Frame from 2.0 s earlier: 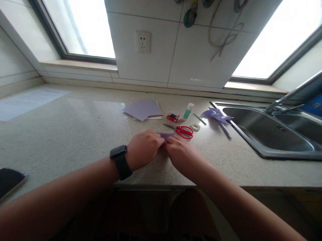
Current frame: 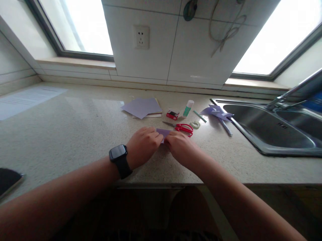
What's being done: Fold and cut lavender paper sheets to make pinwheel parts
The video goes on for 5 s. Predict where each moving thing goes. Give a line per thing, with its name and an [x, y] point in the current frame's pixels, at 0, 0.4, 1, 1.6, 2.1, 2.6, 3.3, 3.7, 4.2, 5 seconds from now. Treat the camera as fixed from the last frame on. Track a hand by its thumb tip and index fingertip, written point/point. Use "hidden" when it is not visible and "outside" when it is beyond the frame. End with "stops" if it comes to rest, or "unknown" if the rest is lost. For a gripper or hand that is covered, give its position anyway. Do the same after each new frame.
small lavender paper piece: [164, 135] [163, 135] [163, 134] [161, 141] [159, 139] [162, 138] [161, 138] [162, 138] [163, 139] [161, 135]

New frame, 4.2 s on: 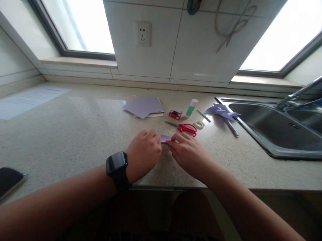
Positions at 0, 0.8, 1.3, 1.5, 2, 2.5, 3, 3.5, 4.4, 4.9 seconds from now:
left hand: [160, 148]/[158, 149] [160, 139]/[156, 142] [162, 142]/[158, 140] [163, 142]/[159, 139] [160, 142]/[159, 143] [164, 143]/[160, 143] [164, 142]/[163, 138] [164, 142]/[164, 134] [161, 138]/[160, 140] [164, 139]/[161, 141]
right hand: [171, 148]/[168, 146] [168, 137]/[169, 142] [169, 134]/[170, 135] [169, 136]/[169, 137] [170, 140]/[170, 145] [169, 141]/[169, 143] [169, 140]/[171, 143] [170, 137]/[170, 143] [172, 135]/[171, 140] [174, 135]/[177, 143]

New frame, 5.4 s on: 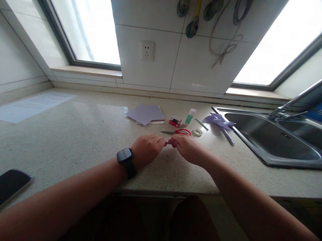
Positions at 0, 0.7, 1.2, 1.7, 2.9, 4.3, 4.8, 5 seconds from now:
small lavender paper piece: [167, 143] [166, 142] [162, 139] hidden [167, 142] hidden [161, 145] [160, 145]
left hand: [165, 145]/[161, 147] [162, 144]/[161, 147] [159, 142]/[160, 145] [160, 140]/[159, 144] [169, 144]/[175, 141] [166, 143]/[166, 147] stops
right hand: [171, 141]/[174, 148] [169, 143]/[172, 148] [165, 142]/[166, 145] [164, 140]/[164, 145] [164, 144]/[165, 148] [166, 139]/[170, 144] [177, 130]/[180, 135] [195, 125]/[195, 126]

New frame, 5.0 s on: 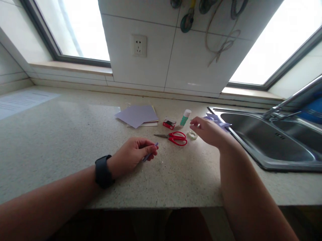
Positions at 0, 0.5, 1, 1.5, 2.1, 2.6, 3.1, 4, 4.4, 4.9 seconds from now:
small lavender paper piece: [151, 151] [150, 151] [149, 149] [150, 147] [149, 147] [147, 144] [149, 151] [151, 154] [152, 156] [158, 157]
clear tape roll: [192, 135] [193, 130] [160, 139] [157, 138] [158, 137] [153, 140] [153, 141] [154, 143] [156, 143] [160, 147]
left hand: [158, 148]/[157, 152] [158, 146]/[157, 151] [156, 142]/[156, 147] [156, 142]/[156, 145] [155, 141]/[156, 143] [153, 139]/[154, 141] [155, 144]/[155, 146] [156, 152]/[158, 153] [157, 155]/[158, 158] [159, 162]/[161, 162]
right hand: [190, 127]/[190, 127] [191, 133]/[191, 129] [166, 147]/[162, 134] [164, 148]/[163, 134] [166, 136]/[166, 133] [161, 147]/[158, 145] [159, 148]/[161, 139] [158, 153]/[155, 141] [161, 147]/[160, 141] [166, 141]/[163, 141]

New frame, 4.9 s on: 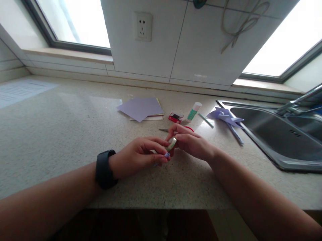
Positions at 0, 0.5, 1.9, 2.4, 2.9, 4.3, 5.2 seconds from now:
small lavender paper piece: [166, 155] [167, 157] [167, 157] [166, 157] [166, 160] [159, 155] [158, 153]
clear tape roll: [172, 145] [172, 147] [171, 150] [173, 150] [174, 154] [173, 148] [171, 146]
left hand: [168, 161]/[170, 160] [168, 162]/[170, 162] [169, 162]/[171, 162] [167, 163]/[169, 164] [168, 165]/[168, 168] [164, 157]/[163, 160] [162, 154]/[162, 156]
right hand: [175, 137]/[172, 137] [176, 141]/[169, 140] [175, 146]/[170, 148] [179, 147]/[172, 151] [182, 155]/[180, 158] [183, 148]/[178, 152] [179, 151]/[175, 149]

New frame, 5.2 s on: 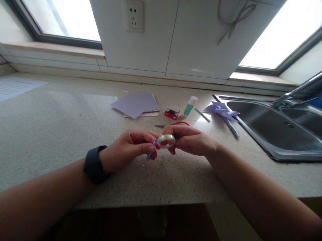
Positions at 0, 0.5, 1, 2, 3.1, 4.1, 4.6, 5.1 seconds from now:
small lavender paper piece: [152, 149] [151, 144] [158, 142] [159, 143] [159, 142] [160, 142] [161, 146] [149, 141]
clear tape roll: [166, 141] [164, 133] [161, 138] [159, 138] [158, 138] [159, 137] [160, 142] [155, 132]
left hand: [156, 150]/[157, 152] [154, 141]/[159, 143] [160, 147]/[164, 145] [159, 146]/[163, 145] [159, 146]/[162, 145] [159, 146]/[162, 145] [162, 150]/[163, 150] [158, 136]/[159, 139]
right hand: [174, 146]/[170, 144] [174, 139]/[167, 137] [167, 142]/[164, 143] [166, 140]/[166, 140] [164, 141]/[166, 139] [168, 139]/[164, 134] [170, 142]/[170, 146] [176, 138]/[177, 140]

